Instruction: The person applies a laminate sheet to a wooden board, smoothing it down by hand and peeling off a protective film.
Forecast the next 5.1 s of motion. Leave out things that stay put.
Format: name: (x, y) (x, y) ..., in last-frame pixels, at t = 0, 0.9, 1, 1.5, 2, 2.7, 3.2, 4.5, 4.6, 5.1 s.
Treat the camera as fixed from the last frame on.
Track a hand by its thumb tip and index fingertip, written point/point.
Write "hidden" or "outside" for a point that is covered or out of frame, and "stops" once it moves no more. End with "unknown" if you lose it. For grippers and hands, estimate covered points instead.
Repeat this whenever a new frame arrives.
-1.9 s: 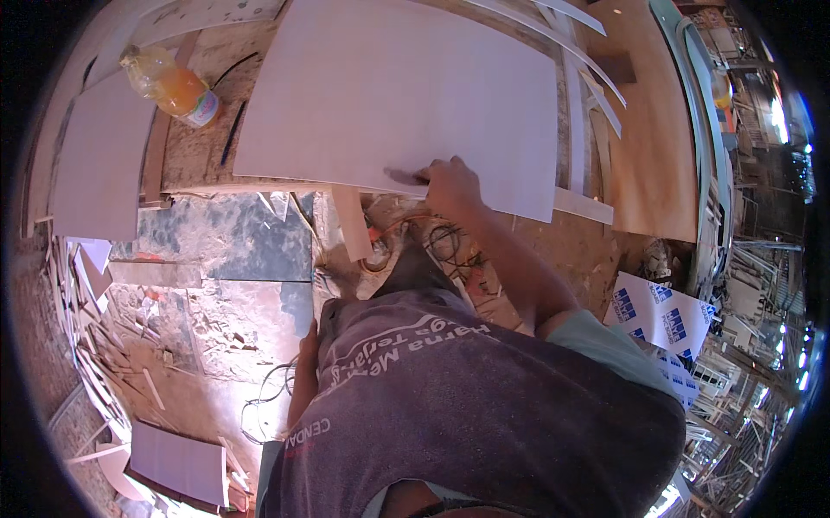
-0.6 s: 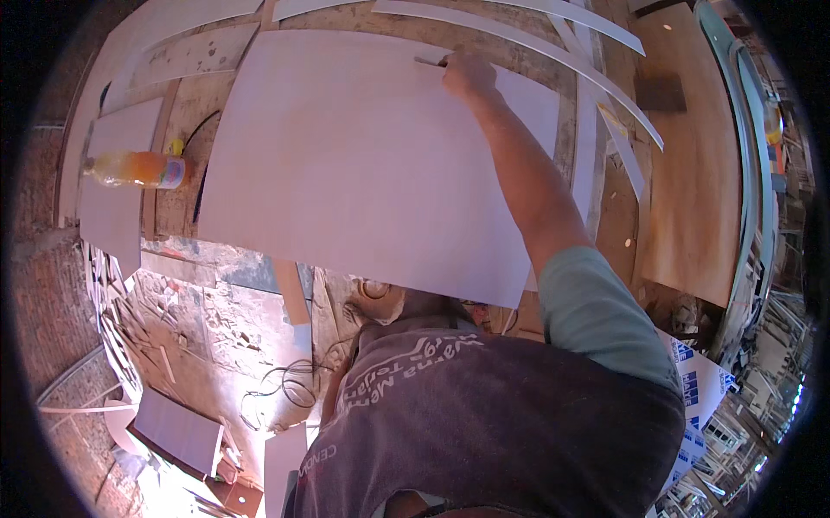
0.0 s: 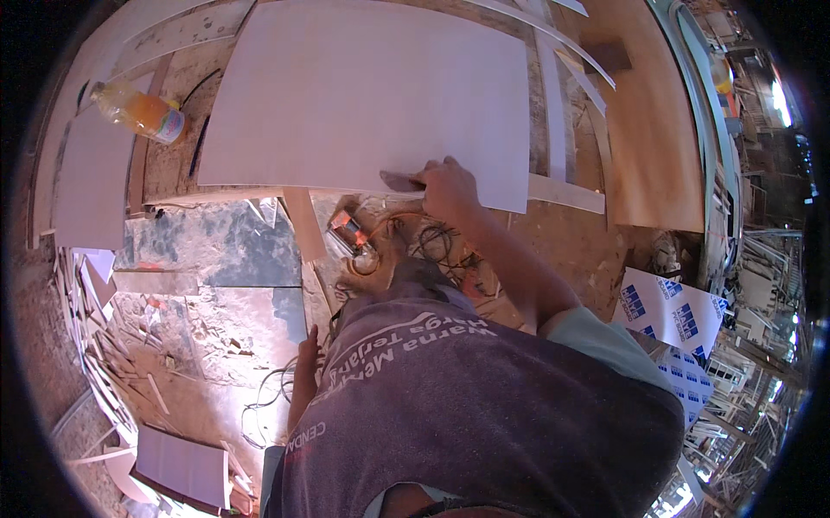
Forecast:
flat brown glue scraper: (402, 180) (461, 59) (458, 69) (551, 189) (565, 172) (607, 170) (602, 184) (567, 107) (555, 61) (530, 78)
plastic bottle of amber glue: (140, 113) (140, 113) (140, 113) (134, 113) (143, 106) (423, 8) (435, 3) (446, 19) (449, 21) outside
left hand: (316, 323)/(319, 336) (254, 305)/(259, 317) (218, 277)/(218, 289) (153, 101)/(135, 104) (155, 96)/(138, 94) (415, 25)/(412, 0) (423, 18)/(431, 1) (445, 30)/(440, 5) (449, 33)/(445, 6) outside
right hand: (433, 189)/(420, 179) (475, 70)/(474, 62) (474, 80)/(477, 74) (547, 204)/(548, 211) (560, 185)/(565, 186) (603, 180)/(606, 176) (601, 194)/(601, 193) (567, 110)/(569, 96) (560, 82)/(562, 66) (531, 91)/(532, 91)

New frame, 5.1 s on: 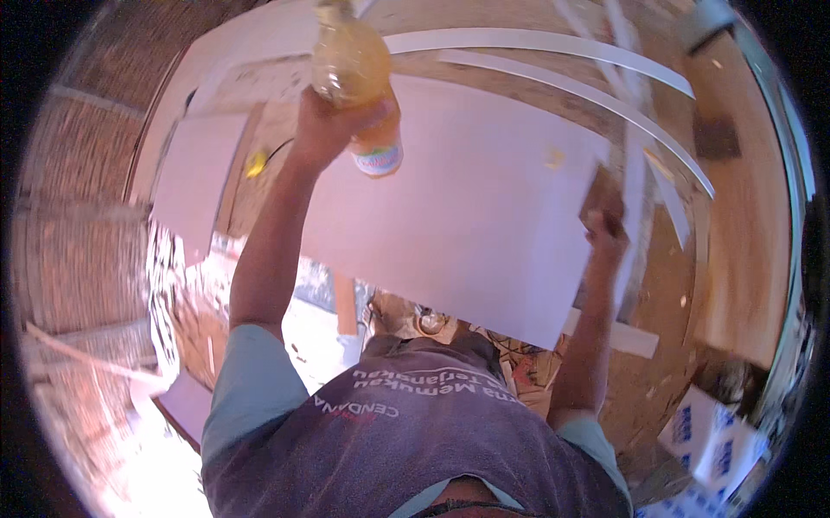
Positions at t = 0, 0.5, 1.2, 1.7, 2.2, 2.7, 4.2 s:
flat brown glue scraper: (600, 194) (600, 221) (537, 141) (550, 120) (506, 102) (517, 137) (602, 201)
plastic bottle of amber glue: (359, 88) (205, 190) (213, 187) stops
left hand: (384, 110)/(370, 79) (223, 177)/(211, 174) (219, 182)/(208, 180) (223, 194)/(203, 193) (302, 328)/(285, 331) (365, 393)/(355, 389) (372, 393)/(374, 397)
right hand: (597, 213)/(601, 209) (593, 231)/(605, 223) (543, 157)/(549, 156) (560, 128)/(565, 128) (535, 120)/(538, 116) (542, 145)/(537, 140) (597, 214)/(598, 207)

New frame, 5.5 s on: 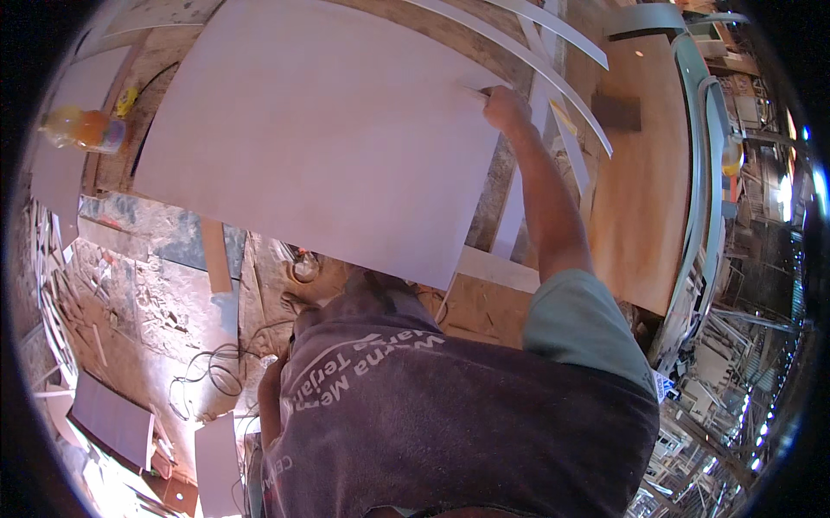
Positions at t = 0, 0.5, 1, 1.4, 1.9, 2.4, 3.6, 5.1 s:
flat brown glue scraper: (477, 92) (424, 189) (398, 272) (507, 120) (499, 80) (500, 85) (443, 267) (69, 162)
left hand: (286, 352)/(289, 362) (269, 344)/(274, 353) (254, 349)/(256, 358) (262, 343)/(263, 350) (277, 348)/(275, 353) (272, 335)/(271, 343) (252, 340)/(249, 342) (270, 410)/(276, 409)
right hand: (488, 104)/(487, 99) (452, 209)/(449, 197) (426, 290)/(416, 274) (514, 140)/(518, 135) (512, 90)/(515, 86) (513, 94)/(519, 92) (463, 281)/(454, 269) (94, 176)/(97, 157)

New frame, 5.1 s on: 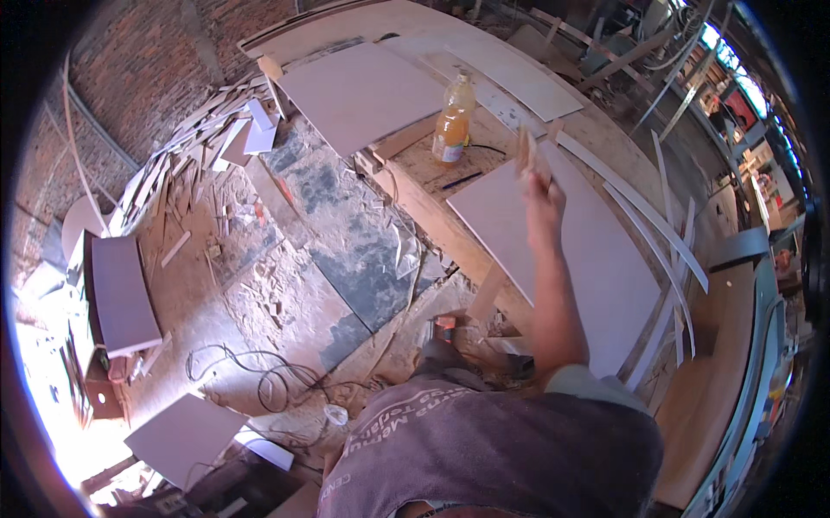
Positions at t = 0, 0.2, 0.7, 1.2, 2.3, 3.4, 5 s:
flat brown glue scraper: (525, 150) (484, 91) (445, 69) (460, 67) stops
white laminate sheet with blue HAYE film: (512, 75) (512, 75) (512, 75) (512, 75) (512, 75) (502, 73) (301, 22)
left hand: (338, 445)/(339, 449) (303, 426)/(303, 431) (269, 344)/(271, 356) (246, 252)/(242, 262) (270, 107)/(263, 116) (206, 137)/(203, 134) (260, 27)/(268, 20)
right hand: (524, 176)/(524, 168) (500, 113)/(500, 88) (471, 94)/(457, 70) (503, 97)/(504, 59) (345, 153)/(367, 144) (540, 106)/(543, 114) (312, 40)/(325, 38)

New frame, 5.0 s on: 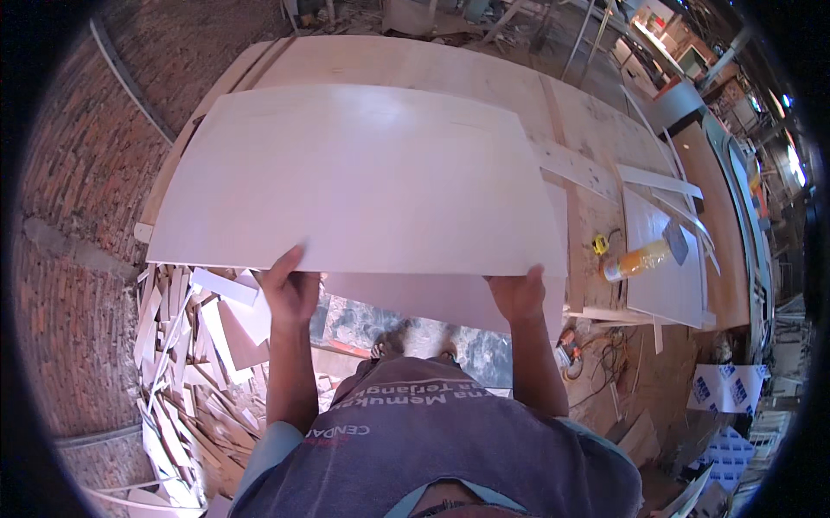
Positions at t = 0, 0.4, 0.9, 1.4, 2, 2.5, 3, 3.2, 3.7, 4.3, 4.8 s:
white laminate sheet with blue HAYE film: (357, 181) (398, 225) (499, 102) (477, 127) (440, 221) (459, 245) (469, 250) (464, 247) (439, 200) (344, 98) (230, 94)
left hand: (295, 252)/(284, 217) (282, 288)/(284, 249) (181, 92)/(279, 83) (239, 220)/(281, 210) (283, 244)/(292, 232) (318, 261)/(317, 254) (322, 267)/(321, 261) (316, 275)/(316, 271) (260, 296)/(267, 288) (276, 253)/(289, 234) (113, 236)/(118, 240)
right hand: (528, 260)/(511, 232) (540, 267)/(549, 244) (679, 211)/(683, 203) (701, 195)/(690, 182) (634, 228)/(626, 227) (614, 223)/(606, 229) (604, 223)/(604, 228) (599, 227)/(600, 233) (627, 230)/(617, 221) (560, 208)/(540, 195) (592, 219)/(614, 202)

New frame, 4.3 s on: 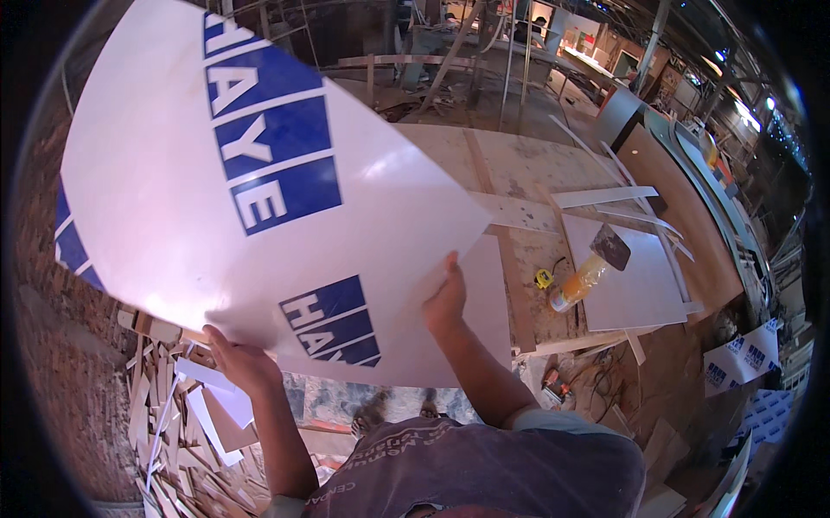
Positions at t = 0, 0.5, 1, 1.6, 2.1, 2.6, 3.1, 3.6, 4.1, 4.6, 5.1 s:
white laminate sheet with blue HAYE film: (253, 201) (179, 201) (322, 258) (358, 249) (392, 282) (389, 310) (399, 316) (407, 319) (384, 326) stops
left hand: (205, 332)/(219, 318) (94, 313)/(99, 318) (162, 235)/(151, 245) (181, 186)/(147, 150) (245, 327)/(263, 328) (275, 364)/(274, 359) (266, 375)/(263, 368) (276, 370)/(272, 364) (279, 382)/(270, 374) (284, 376)/(278, 367) (280, 373)/(277, 369)
right hand: (457, 257)/(440, 250) (475, 259)/(496, 235) (452, 239)/(466, 215) (514, 282)/(518, 266) (549, 280)/(541, 278) (526, 309)/(521, 312) (503, 317)/(501, 323) (505, 326)/(502, 330) (507, 327)/(499, 329) (515, 320)/(508, 326) (516, 321)/(508, 326)

